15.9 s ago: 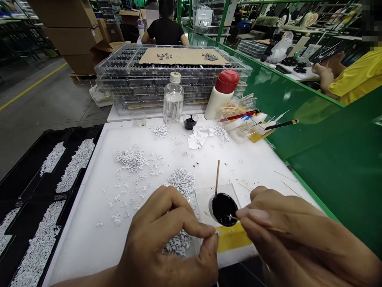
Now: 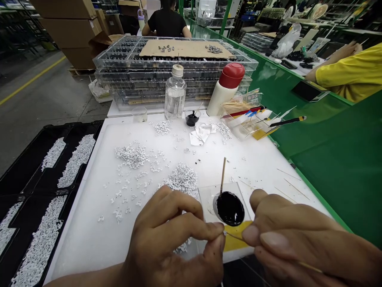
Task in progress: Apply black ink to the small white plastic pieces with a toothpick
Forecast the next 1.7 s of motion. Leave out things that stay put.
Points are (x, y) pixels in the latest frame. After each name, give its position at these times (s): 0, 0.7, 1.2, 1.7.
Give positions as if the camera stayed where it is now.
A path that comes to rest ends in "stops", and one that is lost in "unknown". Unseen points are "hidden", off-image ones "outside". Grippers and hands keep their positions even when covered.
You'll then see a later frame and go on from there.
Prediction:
thin wooden toothpick applicator: hidden hidden (272, 253) (289, 243)

